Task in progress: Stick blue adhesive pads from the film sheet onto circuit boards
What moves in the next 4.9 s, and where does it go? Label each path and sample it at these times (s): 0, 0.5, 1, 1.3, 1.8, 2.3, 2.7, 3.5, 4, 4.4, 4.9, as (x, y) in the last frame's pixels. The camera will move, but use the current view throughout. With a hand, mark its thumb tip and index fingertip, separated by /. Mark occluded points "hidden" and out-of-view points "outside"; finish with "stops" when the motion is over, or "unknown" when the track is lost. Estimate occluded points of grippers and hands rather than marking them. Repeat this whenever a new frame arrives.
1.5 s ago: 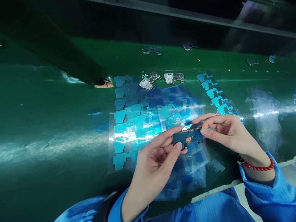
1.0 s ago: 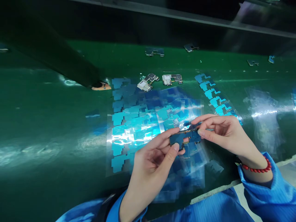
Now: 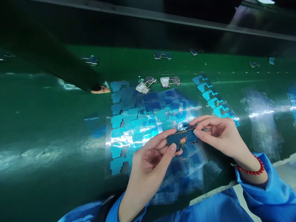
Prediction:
circuit board with blue pad: (182, 139) (182, 138) (189, 141) (205, 157) (188, 141) (198, 141) (199, 141) (221, 155) (207, 35) (209, 41) (209, 41)
circuit board with silver shields: (170, 81) (170, 81) (170, 81) (170, 81) (170, 81) (170, 81) (170, 81) (170, 81) (170, 81) (170, 81) (205, 70)
left hand: (151, 141)/(148, 130) (149, 140)/(144, 124) (146, 137)/(147, 133) (161, 152)/(159, 170) (156, 145)/(153, 148) (145, 141)/(145, 137) (146, 141)/(146, 138) (146, 135)/(141, 130) (141, 135)/(146, 133) (140, 137)/(145, 136) (120, 125)/(125, 114)
right hand: (166, 132)/(167, 135) (166, 132)/(168, 130) (164, 132)/(159, 129) (162, 131)/(159, 129) (155, 154)/(154, 129) (165, 141)/(160, 125) (166, 140)/(161, 122) (162, 141)/(160, 125) (146, 63)/(147, 55) (147, 86)/(144, 77) (151, 83)/(154, 79)

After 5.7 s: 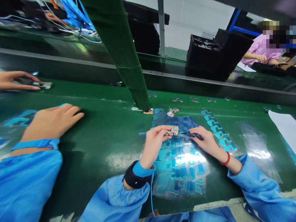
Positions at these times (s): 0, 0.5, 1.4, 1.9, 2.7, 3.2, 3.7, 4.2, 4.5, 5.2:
circuit board with silver shields: (172, 131) (171, 128) (172, 128) (161, 124) (190, 136) (187, 138) (183, 136) (187, 143) (181, 139) (176, 133)
blue adhesive pad: (187, 134) (183, 133) (183, 128) (186, 126) (194, 142) (196, 140) (198, 140) (195, 144) (193, 143) (182, 144)
left hand: (141, 127)/(141, 128) (149, 132)/(150, 136) (147, 131)/(150, 138) (142, 126)/(142, 134) (153, 135)/(157, 138) (158, 143)/(158, 145) (153, 137)/(152, 137) (159, 142)/(153, 136) (156, 142)/(154, 137) (155, 141)/(158, 134)
right hand: (163, 136)/(161, 133) (161, 140)/(157, 135) (162, 136)/(157, 135) (172, 139)/(171, 132) (172, 137)/(172, 134) (172, 137)/(170, 137) (182, 138)/(179, 140) (183, 144)/(179, 146) (181, 144)/(177, 144) (172, 141)/(172, 142)

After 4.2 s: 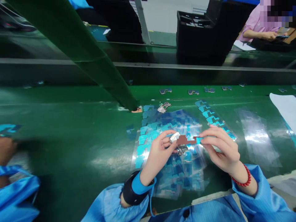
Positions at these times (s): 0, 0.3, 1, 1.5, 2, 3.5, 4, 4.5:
circuit board with silver shields: (179, 142) (176, 139) (174, 135) (171, 136) stops
blue adhesive pad: (189, 141) (188, 139) (177, 140) (174, 138) stops
left hand: (152, 139)/(146, 133) (149, 139)/(147, 134) (146, 139)/(149, 131) (149, 145)/(151, 132) (151, 146)/(152, 132) (154, 146)/(153, 133) stops
right hand: (176, 141)/(170, 144) (174, 140)/(169, 142) (165, 137)/(166, 138) (165, 136)/(165, 137) stops

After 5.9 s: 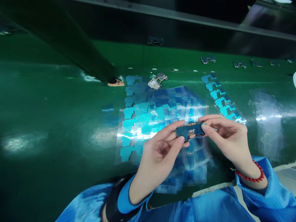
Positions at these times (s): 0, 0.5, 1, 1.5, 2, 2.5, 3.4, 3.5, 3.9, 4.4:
circuit board with silver shields: (190, 131) (191, 131) (191, 130) (192, 131) (190, 135) (208, 148) (201, 139) (202, 137) stops
blue adhesive pad: (190, 131) (191, 131) (191, 130) (192, 131) (190, 134) (208, 148) (201, 140) (201, 139) (203, 139) (204, 139)
left hand: (158, 136)/(156, 121) (155, 136)/(153, 119) (156, 135)/(154, 118) (157, 134)/(155, 120) (157, 134)/(154, 121) (166, 148)/(165, 147) (163, 142)/(160, 131) (162, 139)/(160, 130) (153, 133)/(155, 131) (153, 131)/(153, 133)
right hand: (173, 126)/(172, 127) (173, 127)/(173, 126) (173, 127)/(175, 124) (171, 128)/(175, 120) (169, 133)/(173, 125) (170, 129)/(173, 122) (166, 138)/(166, 121) (168, 137)/(167, 119) (170, 135)/(168, 116) (170, 134)/(168, 116)

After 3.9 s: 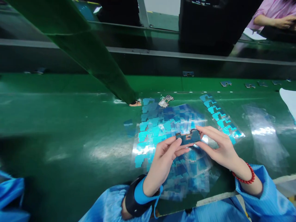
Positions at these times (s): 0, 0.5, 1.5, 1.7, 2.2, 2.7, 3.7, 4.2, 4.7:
circuit board with silver shields: (188, 138) (188, 138) (216, 85) (221, 75) stops
circuit board with silver shields: (166, 101) (166, 101) (166, 101) (168, 97) (166, 127) (133, 130) (149, 119) (148, 115) (148, 123)
blue adhesive pad: (188, 139) (188, 139) (216, 85) (221, 75) stops
left hand: (155, 138)/(157, 137) (155, 136)/(156, 139) (151, 140)/(156, 139) (150, 140)/(155, 139) (133, 120)/(136, 116) (116, 116)/(112, 107) (145, 128)/(151, 125) (140, 123)/(145, 122) (142, 123)/(145, 121)
right hand: (169, 142)/(166, 126) (170, 141)/(166, 125) (144, 94)/(143, 85) (139, 104)/(135, 100) (136, 117)/(138, 114) (144, 121)/(146, 119) (153, 115)/(151, 113) unknown

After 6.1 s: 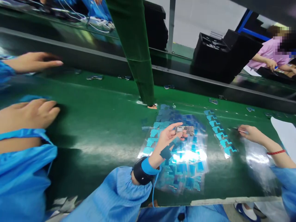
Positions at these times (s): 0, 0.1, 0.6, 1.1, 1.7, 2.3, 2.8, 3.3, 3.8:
circuit board with silver shields: (185, 131) (183, 129) (162, 117) (162, 115) (173, 127) (177, 133) (180, 134) (178, 135) (179, 137)
blue adhesive pad: (168, 150) (167, 149) (162, 144) (167, 147) (205, 128) (201, 131) (193, 138) (190, 139) (183, 141)
left hand: (156, 132)/(153, 123) (155, 131)/(152, 125) (136, 120)/(129, 118) (136, 119)/(129, 116) (147, 123)/(147, 122) (156, 133)/(156, 132) (158, 134)/(158, 128) (158, 134)/(158, 129) (155, 138)/(159, 132)
right hand: (209, 130)/(210, 129) (209, 129)/(208, 127) (131, 153)/(134, 156) (138, 152)/(142, 154) (177, 135)/(180, 136) (178, 134)/(177, 133) (181, 138)/(177, 138) (179, 137)/(175, 135) (173, 137)/(173, 138)

